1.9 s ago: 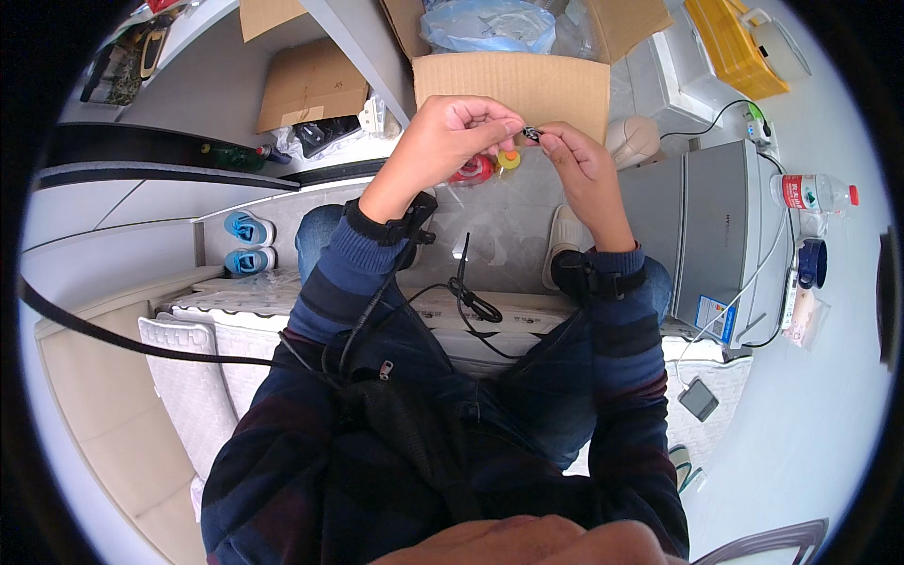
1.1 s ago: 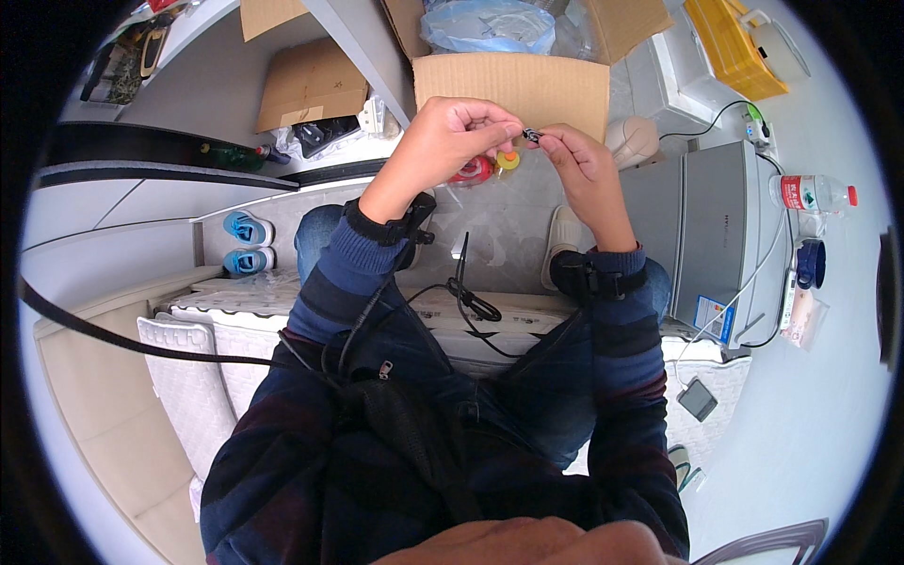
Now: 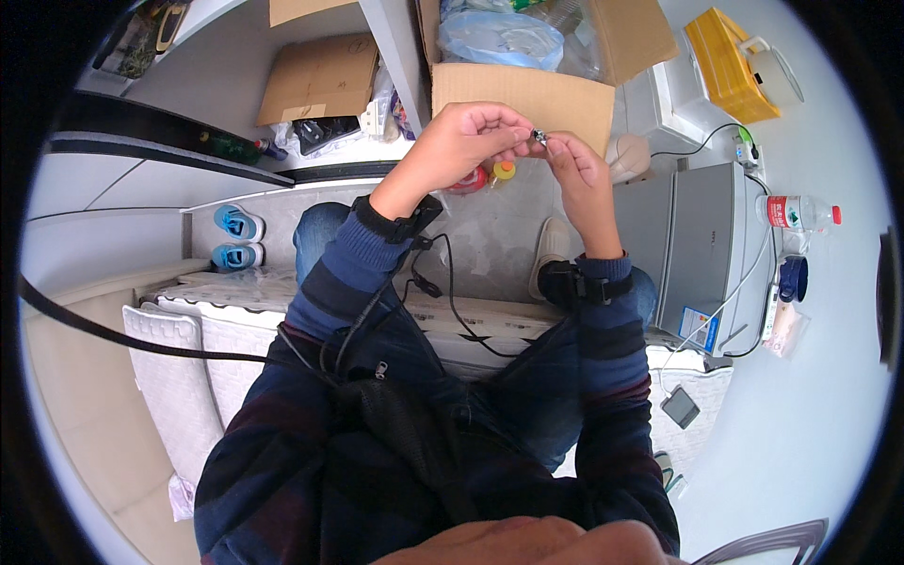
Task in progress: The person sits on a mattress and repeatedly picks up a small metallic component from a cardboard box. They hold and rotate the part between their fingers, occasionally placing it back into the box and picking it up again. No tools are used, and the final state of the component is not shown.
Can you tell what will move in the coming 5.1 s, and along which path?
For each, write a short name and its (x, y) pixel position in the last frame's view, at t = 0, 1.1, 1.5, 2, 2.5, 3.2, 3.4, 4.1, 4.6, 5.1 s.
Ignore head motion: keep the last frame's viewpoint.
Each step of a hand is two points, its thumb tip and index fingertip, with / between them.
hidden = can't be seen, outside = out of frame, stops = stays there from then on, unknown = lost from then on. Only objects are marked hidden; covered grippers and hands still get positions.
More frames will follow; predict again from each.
small metal nail clipper: (541, 138) (604, 125) (580, 2) outside (582, 107) (568, 165) (554, 177) (543, 175) stops
left hand: (523, 132)/(530, 133) (532, 143)/(537, 148) (526, 142)/(530, 142) (525, 130)/(533, 132) (526, 128)/(531, 129) (522, 187)/(528, 193) (521, 207)/(529, 220) (515, 180)/(519, 186) (519, 175)/(524, 180) (519, 173)/(525, 176)
right hand: (551, 141)/(536, 144) (571, 107)/(574, 106) (561, 3)/(566, 4) outside/(564, 4) (569, 117)/(578, 109) (565, 179)/(556, 152) (548, 199)/(541, 170) (553, 180)/(540, 176) stops

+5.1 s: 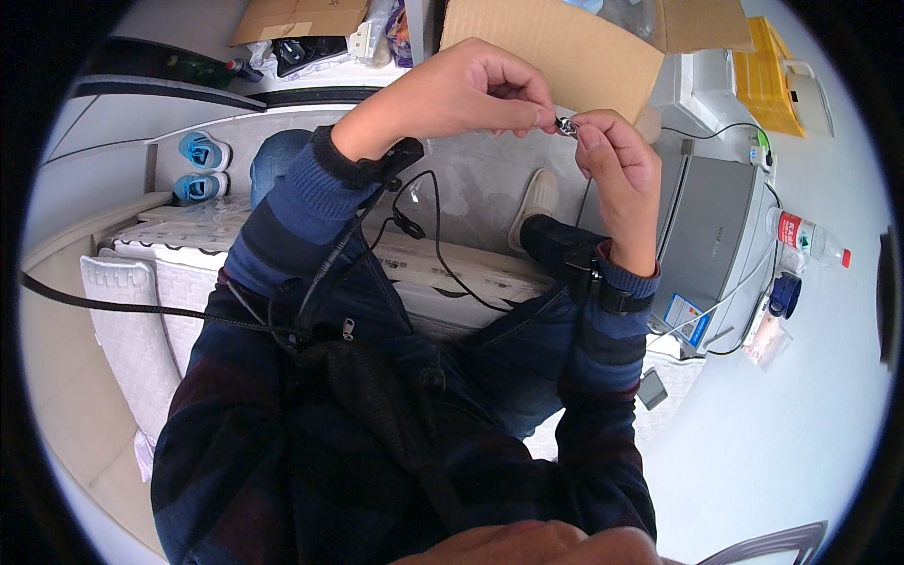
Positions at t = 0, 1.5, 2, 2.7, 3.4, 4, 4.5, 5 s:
small metal nail clipper: (566, 127) (565, 124) (565, 124) (565, 133) (559, 140) stops
left hand: (545, 121)/(549, 126) (546, 121)/(546, 126) (546, 120)/(545, 127) (541, 128)/(544, 132) (538, 138)/(533, 138) (536, 136)/(532, 138) (533, 138)/(531, 139) (531, 142)/(527, 143)
right hand: (580, 131)/(565, 127) (579, 130)/(566, 127) (580, 126)/(565, 127) (578, 128)/(565, 136) (569, 141)/(557, 142) stops

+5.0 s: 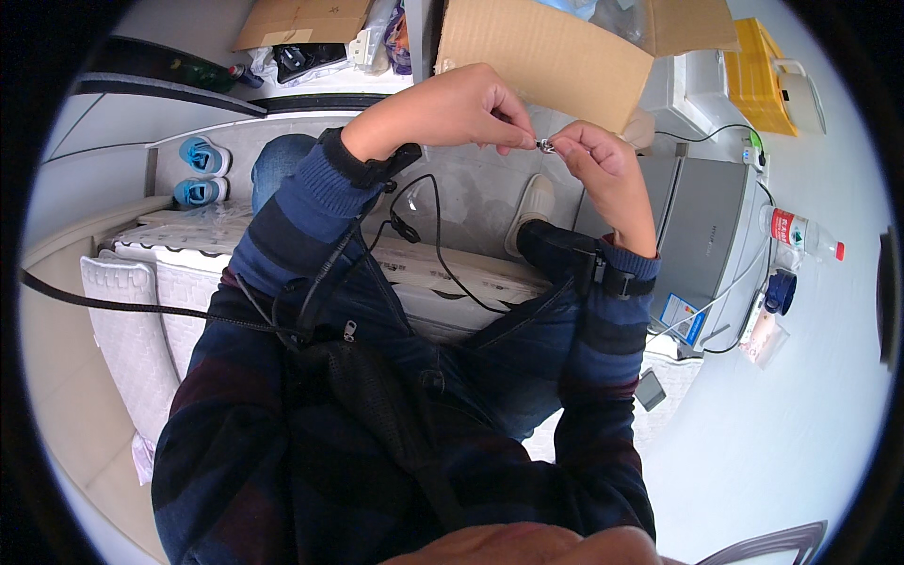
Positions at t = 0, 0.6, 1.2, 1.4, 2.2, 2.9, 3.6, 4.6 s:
small metal nail clipper: (547, 145) (558, 142) outside outside (606, 3) (599, 123) (599, 133) (582, 124)
left hand: (525, 144)/(522, 146) (534, 147)/(539, 146) (535, 168)/(536, 167) (536, 169)/(534, 169) (521, 25)/(544, 25) (532, 93)/(570, 81) (528, 115)/(589, 111) (515, 114)/(571, 107)
right hand: (556, 145)/(551, 150) (571, 134)/(560, 142) outside outside (591, 9)/outside (611, 124)/(570, 122) (604, 142)/(572, 137) (589, 134)/(562, 140)

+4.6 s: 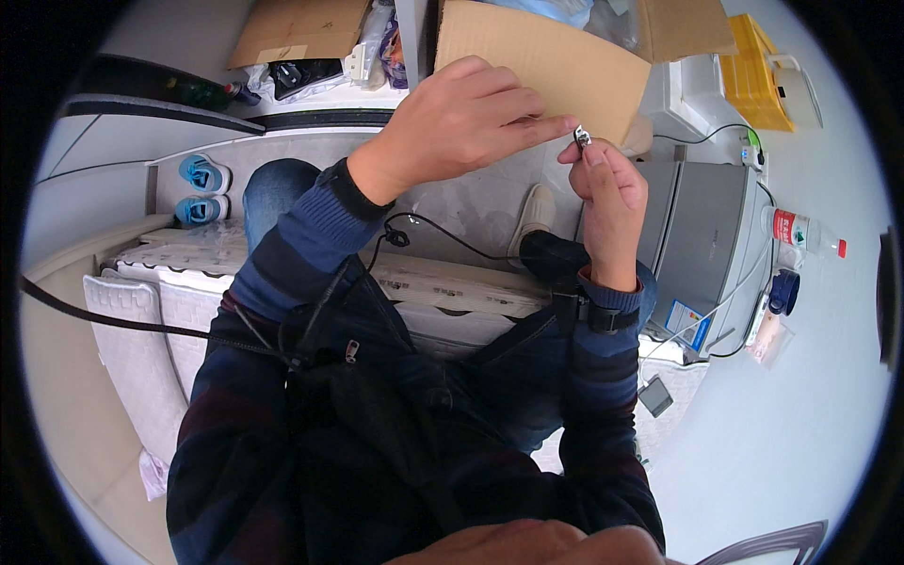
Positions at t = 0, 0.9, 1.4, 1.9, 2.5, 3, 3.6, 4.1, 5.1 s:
small metal nail clipper: (582, 138) (583, 138) (578, 143) (580, 146) (581, 151) (578, 152) (580, 152) (599, 145) outside
left hand: (514, 130)/(571, 122) (514, 129)/(572, 123) (515, 131)/(565, 126) (518, 134)/(563, 132) (518, 136)/(566, 136) (513, 136)/(564, 139) (514, 137)/(565, 141) (518, 135)/(567, 136) (530, 84)/(514, 80)
right hand: (589, 148)/(563, 155) (592, 145)/(560, 154) (589, 148)/(562, 161) (589, 150)/(568, 166) (592, 154)/(566, 164) (590, 154)/(568, 169) (592, 153)/(572, 172) (609, 149)/(582, 162) outside

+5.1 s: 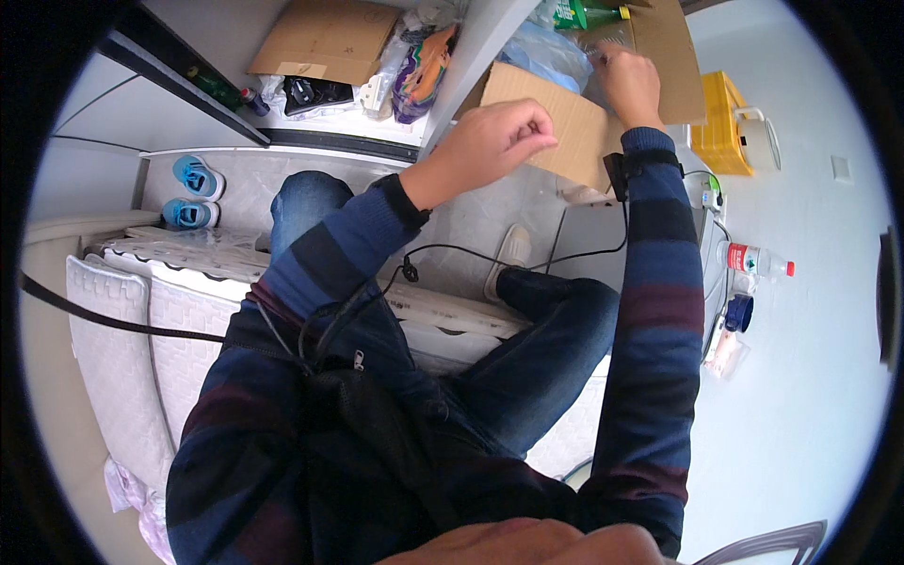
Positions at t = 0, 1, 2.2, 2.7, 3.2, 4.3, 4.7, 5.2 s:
small metal nail clipper: (602, 54) (563, 151) (565, 169) (604, 185) (598, 190) (590, 180) stops
left hand: (552, 143)/(538, 138) (533, 114)/(539, 122) (527, 124)/(547, 119) (548, 182)/(566, 180) (552, 191)/(567, 183) (546, 181)/(561, 177) stops
right hand: (593, 53)/(598, 44) (544, 163)/(563, 142) (547, 178)/(569, 157) (605, 191)/(585, 185) (602, 197)/(580, 196) (596, 187)/(573, 189) stops

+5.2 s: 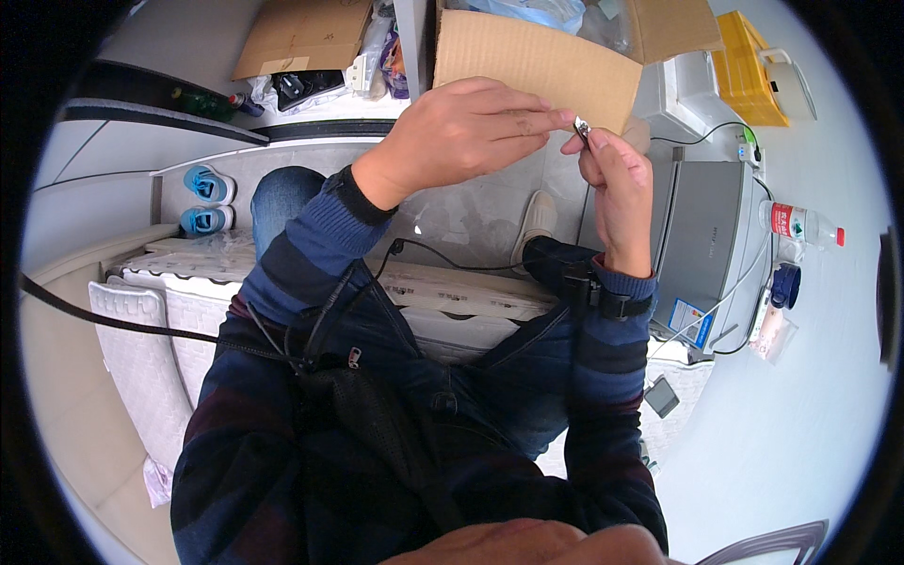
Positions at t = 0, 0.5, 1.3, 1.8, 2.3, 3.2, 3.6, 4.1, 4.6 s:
small metal nail clipper: (582, 131) (578, 136) (587, 145) (582, 142) (579, 143) (600, 151) (622, 123) outside outside
left hand: (524, 140)/(542, 130) (521, 138)/(539, 130) (519, 151)/(547, 143) (520, 147)/(548, 138) (521, 148)/(548, 140) (525, 159)/(552, 152) (525, 141)/(554, 130) (521, 130)/(552, 125) (509, 63)/(507, 57)
right hand: (595, 135)/(566, 145) (593, 138)/(567, 152) (599, 146)/(576, 159) (596, 139)/(570, 157) (592, 142)/(573, 159) (617, 148)/(592, 170) (635, 116)/(607, 129) outside outside

